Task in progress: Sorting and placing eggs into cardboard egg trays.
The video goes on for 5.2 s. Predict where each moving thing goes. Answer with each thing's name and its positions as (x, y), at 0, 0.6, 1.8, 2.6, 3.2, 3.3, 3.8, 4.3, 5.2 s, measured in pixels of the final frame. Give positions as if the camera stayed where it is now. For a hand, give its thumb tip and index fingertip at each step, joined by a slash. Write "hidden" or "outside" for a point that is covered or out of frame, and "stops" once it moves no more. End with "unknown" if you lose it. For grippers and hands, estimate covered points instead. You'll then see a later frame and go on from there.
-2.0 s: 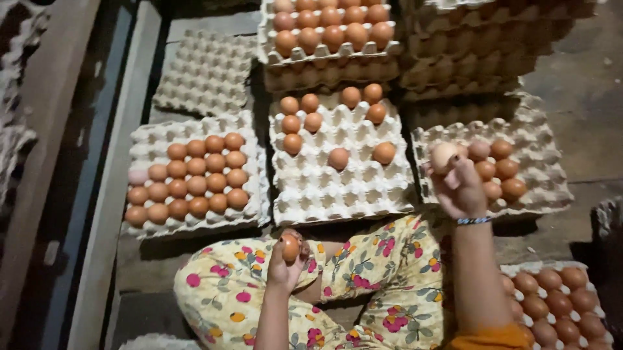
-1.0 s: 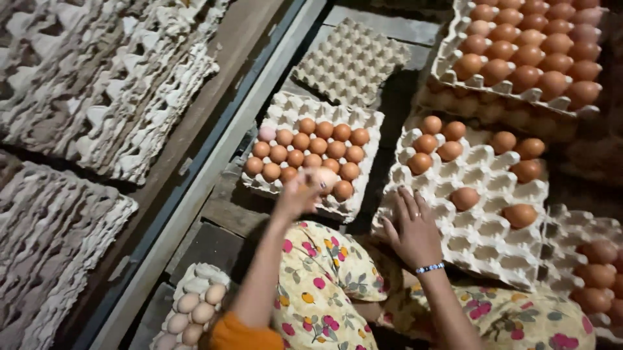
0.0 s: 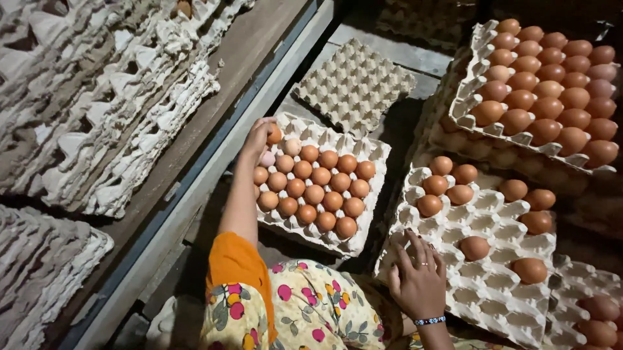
brown egg: (274, 135) (276, 140) (292, 154) stops
brown egg: (459, 194) (459, 194) (464, 195) (473, 244) outside outside outside outside hidden
brown egg: (530, 270) (530, 270) (530, 270) (530, 270) (530, 270) (530, 270) (530, 270) (530, 270) (547, 278)
left hand: (269, 129)/(276, 120) (269, 143)/(276, 129) (462, 192)/(471, 188) (489, 215)/(484, 235) outside outside outside outside (376, 306)/(377, 296)
right hand: (395, 266)/(398, 242) (397, 266)/(398, 241) (396, 270)/(401, 250) (402, 277)/(400, 280) outside outside outside outside (541, 295)/(583, 287)

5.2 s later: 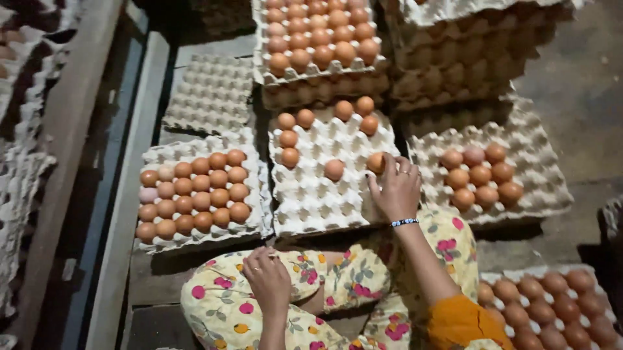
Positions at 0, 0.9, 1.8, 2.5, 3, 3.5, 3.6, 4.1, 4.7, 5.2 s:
brown egg: (377, 162) (300, 238) (300, 232) (307, 220) (293, 241) (245, 243) (236, 237) hidden hidden hidden
pinkish brown egg: (334, 169) (334, 169) (335, 174) (348, 195) (335, 204) (275, 229) (270, 223) (240, 185) (212, 152) (217, 151)
left hand: (276, 261)/(272, 252) (293, 232)/(316, 229) (297, 234)/(310, 210) (307, 228)/(313, 196) (296, 242)/(302, 216) (278, 233)/(284, 221) (272, 225)/(278, 215) (222, 145)/(213, 144) (217, 149)/(208, 133) (210, 148)/(210, 148)
right hand: (372, 176)/(386, 153) (308, 238)/(298, 221) (330, 181)/(341, 167) (363, 189)/(343, 173) (346, 213)/(342, 189) (284, 243)/(278, 217) (288, 237)/(282, 204) (306, 213)/(305, 191) stops

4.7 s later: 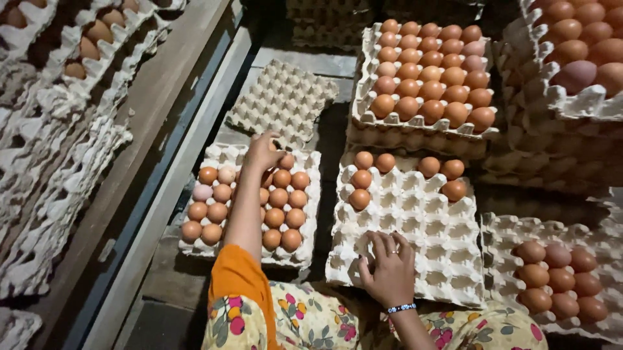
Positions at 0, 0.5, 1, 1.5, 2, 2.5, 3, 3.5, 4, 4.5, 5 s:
brown egg: (363, 159) (363, 159) (363, 159) (363, 159) (370, 162) (376, 165) (422, 210) (411, 223) (377, 218) (252, 155) (256, 152)
left hand: (282, 154)/(278, 136) (276, 152)/(276, 152) (276, 158)/(274, 157) (344, 155)/(340, 144) (366, 170)/(362, 155) (375, 167)/(368, 154) (398, 196)/(416, 196) (384, 198)/(412, 200) (377, 220)/(382, 200) (261, 160)/(252, 147) (254, 155)/(252, 151)

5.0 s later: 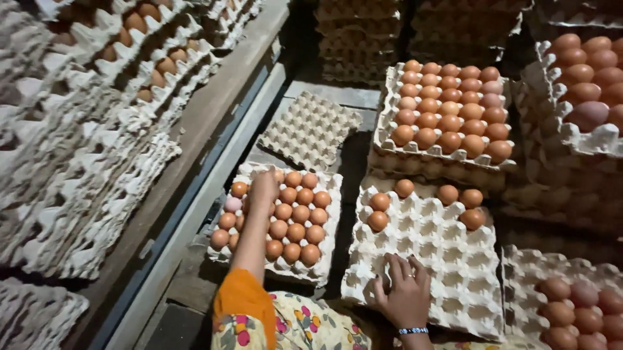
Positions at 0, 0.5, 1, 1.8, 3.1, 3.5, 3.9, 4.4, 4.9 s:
brown egg: (380, 202) (380, 202) (385, 201) (338, 245) (530, 276) stops
brown egg: (404, 188) (404, 188) (404, 188) (404, 188) (404, 188) (404, 188) (405, 184) (439, 211) hidden
brown egg: (447, 194) (447, 194) (447, 194) (447, 194) (447, 194) (447, 194) (447, 194) (447, 194) (473, 223)
left hand: (276, 178)/(274, 175) (307, 175)/(308, 162) (386, 200)/(370, 192) (338, 229)/(341, 230) (395, 325)/(396, 310) (376, 300)/(379, 273) stops
right hand: (381, 279)/(389, 256) (382, 279)/(390, 255) (382, 277)/(392, 255) (384, 279)/(392, 256) (529, 277)/(528, 271) (500, 241)/(504, 215) (404, 194)/(399, 177) (430, 221)/(430, 197) (435, 186)/(439, 189)

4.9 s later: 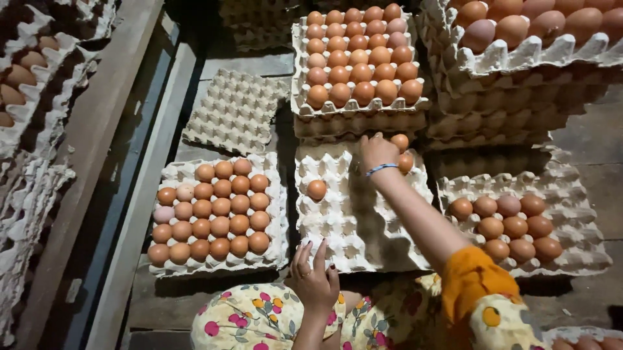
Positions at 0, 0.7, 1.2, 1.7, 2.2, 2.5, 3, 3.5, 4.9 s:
brown egg: hidden hidden hidden hidden hidden hidden (382, 229) (376, 241) (383, 253)
brown egg: (400, 169) (442, 209) (465, 226) (468, 233) stops
brown egg: (316, 190) (316, 190) (316, 190) (316, 190) (310, 190) (306, 191) (335, 236) (336, 247) (337, 271)
left hand: (330, 267)/(325, 242) (324, 263)/(322, 240) (322, 262)/(320, 239) (306, 214)/(288, 193) (318, 199)/(307, 183) (298, 193)/(296, 182) (322, 223)/(344, 215) (319, 240)/(343, 226) (329, 250)/(337, 248)
right hand: (367, 143)/(371, 145) (449, 221)/(437, 198) (463, 223)/(468, 221) (486, 212)/(486, 198) (460, 204)/(455, 198) (470, 194)/(471, 187) (393, 232)/(389, 213) (370, 252)/(371, 220) (385, 240)/(378, 245)

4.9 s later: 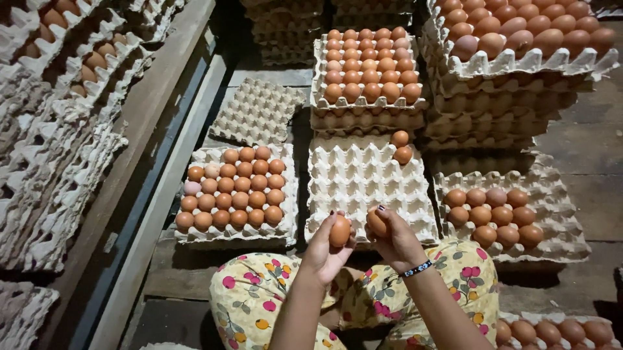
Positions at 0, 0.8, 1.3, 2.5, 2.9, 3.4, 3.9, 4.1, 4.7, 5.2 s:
brown egg: (379, 222) (387, 224) (346, 231) (210, 152) (219, 152) (214, 149) stops
brown egg: (339, 231) (343, 239) (322, 265) hidden hidden (195, 154) (204, 144) (203, 146) stops
left hand: (333, 213)/(340, 215) (327, 216)/(351, 211) (330, 236)/(336, 233) (217, 158)/(211, 153) (221, 162)/(219, 161) (179, 141)/(195, 141) (215, 151)/(210, 144) (207, 156)/(215, 150) (202, 156)/(201, 150) (325, 142)/(327, 139)
right hand: (381, 209)/(374, 214) (386, 219)/(387, 215) (338, 248)/(349, 224) (339, 232)/(355, 208) (342, 231)/(355, 206) (339, 232)/(353, 208) (339, 229)/(354, 206) (340, 229)/(354, 205) (339, 226)/(352, 202) (332, 223)/(346, 198)

